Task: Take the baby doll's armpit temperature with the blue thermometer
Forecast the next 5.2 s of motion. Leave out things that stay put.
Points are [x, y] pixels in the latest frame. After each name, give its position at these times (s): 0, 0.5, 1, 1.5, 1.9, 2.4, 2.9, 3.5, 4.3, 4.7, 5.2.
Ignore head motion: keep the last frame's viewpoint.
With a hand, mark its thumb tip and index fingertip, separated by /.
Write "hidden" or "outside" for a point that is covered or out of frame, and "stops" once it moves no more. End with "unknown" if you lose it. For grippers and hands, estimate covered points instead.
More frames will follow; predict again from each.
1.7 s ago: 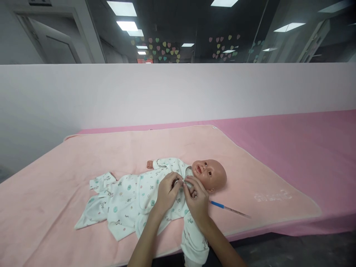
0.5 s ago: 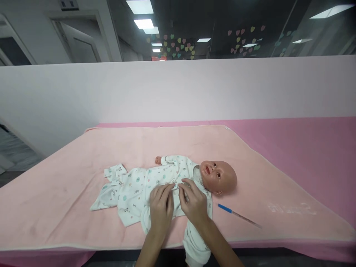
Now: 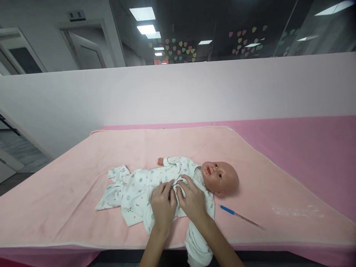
left hand: [170, 189]/[174, 181] [175, 191]/[177, 185] [175, 191]/[177, 186] [175, 193]/[177, 192] [165, 190]/[166, 198] [178, 190]/[179, 187] [163, 199]/[163, 193] [162, 201]/[162, 197] [162, 201]/[162, 196] [162, 201]/[163, 192] [163, 202]/[164, 194]
right hand: [181, 187]/[177, 184] [183, 187]/[178, 186] [184, 186]/[178, 186] [183, 186]/[178, 185] [189, 183]/[184, 180] [189, 181]/[189, 179] [187, 177]/[187, 181] [190, 179]/[184, 177] [192, 183]/[183, 178] [174, 189]/[167, 186] [168, 195]/[166, 197]

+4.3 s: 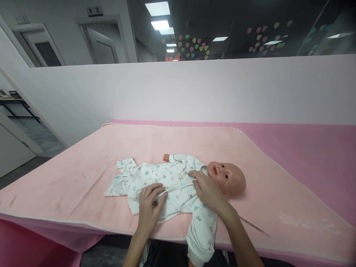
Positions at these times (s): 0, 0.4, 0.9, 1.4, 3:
right hand: [196, 181]/[188, 175] [178, 185]/[171, 181] [172, 190]/[170, 191] stops

